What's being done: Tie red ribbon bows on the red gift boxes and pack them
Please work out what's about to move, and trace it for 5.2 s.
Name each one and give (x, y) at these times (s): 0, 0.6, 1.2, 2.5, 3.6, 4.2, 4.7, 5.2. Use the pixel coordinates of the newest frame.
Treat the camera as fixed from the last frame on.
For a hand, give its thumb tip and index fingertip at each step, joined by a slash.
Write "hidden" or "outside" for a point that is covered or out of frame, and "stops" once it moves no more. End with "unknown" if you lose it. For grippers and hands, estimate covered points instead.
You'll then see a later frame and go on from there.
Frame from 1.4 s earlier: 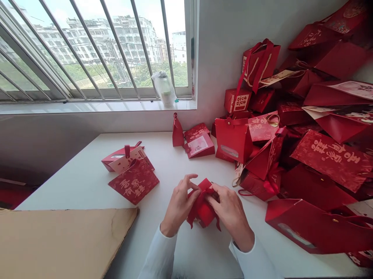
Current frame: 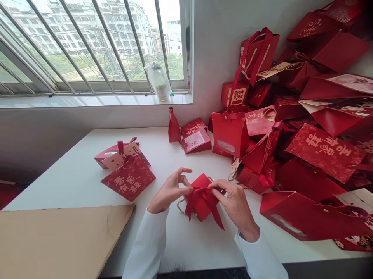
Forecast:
left hand: (192, 189)/(193, 173) (187, 187)/(186, 179) (193, 202)/(189, 207) (194, 194)/(203, 196) (200, 199)/(203, 200) (200, 194)/(208, 193) (201, 196)/(206, 193) (193, 198)/(199, 201)
right hand: (213, 188)/(207, 191) (220, 190)/(210, 188) (212, 191)/(207, 191) (218, 202)/(216, 201) (213, 200)/(213, 200) (221, 188)/(215, 195) (227, 201)/(215, 196) (218, 199)/(215, 202)

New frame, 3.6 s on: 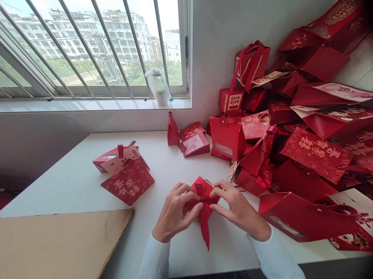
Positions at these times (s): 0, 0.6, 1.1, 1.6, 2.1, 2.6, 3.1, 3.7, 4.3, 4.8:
left hand: (200, 202)/(202, 203) (200, 197)/(207, 196) (200, 199)/(206, 197) (193, 201)/(198, 204) (182, 210)/(193, 217) (195, 204)/(194, 207) (201, 183)/(195, 190) (192, 187)/(194, 197) (203, 192)/(196, 183) unknown
right hand: (213, 203)/(212, 203) (220, 191)/(215, 198) (226, 204)/(214, 199) (217, 202)/(214, 205) (226, 207)/(217, 207) (216, 198)/(212, 195) (219, 199)/(210, 195) (221, 204)/(208, 199) (221, 201)/(209, 195) (222, 200)/(216, 189)

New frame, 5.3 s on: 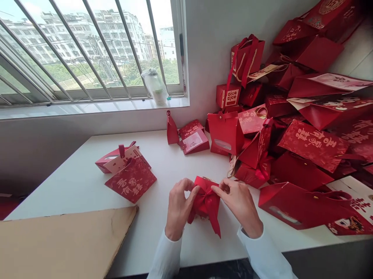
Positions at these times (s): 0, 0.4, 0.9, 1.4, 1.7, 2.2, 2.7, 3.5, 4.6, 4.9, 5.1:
left hand: (198, 184)/(196, 193) (195, 185)/(197, 193) (193, 189)/(197, 194) (206, 190)/(210, 189) (206, 191)/(209, 193) (198, 182)/(196, 186) (195, 179)/(193, 176) (196, 178)/(196, 175) (195, 180)/(195, 175) (193, 180)/(190, 176) (189, 178)/(186, 175)
right hand: (213, 184)/(222, 194) (214, 184)/(216, 189) (217, 182)/(219, 187) (217, 183)/(219, 188) (217, 182)/(219, 188) (213, 184)/(219, 181) (216, 185)/(218, 179) (214, 181)/(215, 185) (212, 186)/(215, 188) (213, 183)/(216, 186) (209, 177)/(210, 182)

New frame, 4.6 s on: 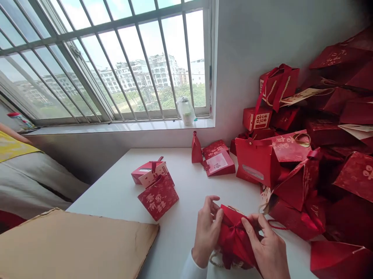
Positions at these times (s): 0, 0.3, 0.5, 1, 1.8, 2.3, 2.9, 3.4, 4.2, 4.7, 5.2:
small red gift box with ribbon bow: (235, 236) (233, 233) (227, 227) (230, 230) (229, 229) (231, 230) (234, 230) (234, 231) (231, 229) stops
left hand: (222, 208)/(222, 201) (220, 208)/(216, 201) (216, 205)/(212, 200) (216, 201)/(215, 198) (215, 200)/(213, 199) (221, 206)/(213, 196) (229, 214)/(223, 199) (231, 216)/(235, 212) (219, 204)/(222, 205) (217, 213)/(221, 203) (218, 212)/(217, 203)
right hand: (243, 220)/(246, 223) (244, 217)/(247, 221) (239, 208)/(240, 214) (237, 208)/(239, 216) (238, 210)/(241, 217) (241, 209)/(243, 218) (242, 209)/(244, 218) (240, 209)/(245, 220) (253, 210)/(250, 203) (242, 211)/(238, 210) (243, 213)/(238, 212)

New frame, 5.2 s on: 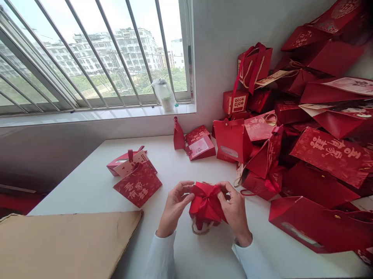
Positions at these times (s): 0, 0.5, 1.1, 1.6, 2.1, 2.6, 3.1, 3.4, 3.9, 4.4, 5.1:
left hand: (196, 192)/(195, 184) (197, 183)/(196, 179) (194, 182)/(192, 176) (195, 195)/(188, 187) (196, 199)/(190, 191) (198, 206)/(198, 196) (196, 203)/(194, 207) (202, 200)/(198, 205) (198, 191)/(196, 192) (196, 188)/(198, 186) (196, 188)/(197, 184)
right hand: (218, 189)/(214, 189) (221, 190)/(216, 188) (223, 192)/(217, 185) (231, 200)/(231, 193) (225, 215)/(227, 188) (213, 218)/(220, 180) (215, 218)/(218, 179) (215, 218)/(216, 178) (215, 218)/(215, 178) (215, 220)/(217, 179) (209, 189)/(206, 186)

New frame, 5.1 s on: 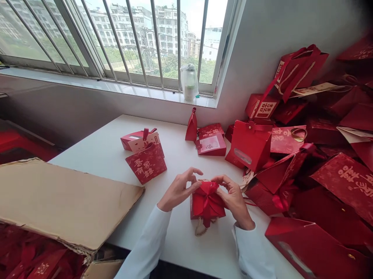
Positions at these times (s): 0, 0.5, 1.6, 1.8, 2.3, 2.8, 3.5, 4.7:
small red gift box with ribbon bow: (207, 201) (207, 202) (207, 201) (207, 202) (206, 206) (207, 209) (206, 209) (204, 204)
left hand: (202, 181)/(203, 177) (199, 183)/(202, 179) (200, 182)/(203, 176) (201, 179)/(202, 176) (202, 182)/(201, 176) (201, 184)/(201, 177) (213, 187)/(212, 183) (198, 207)/(190, 179)
right hand: (213, 185)/(211, 182) (219, 186)/(218, 186) (222, 188)/(219, 185) (220, 186)/(220, 183) (229, 200)/(231, 197) (210, 224)/(211, 235) (229, 193)/(228, 189) (206, 217)/(207, 186)

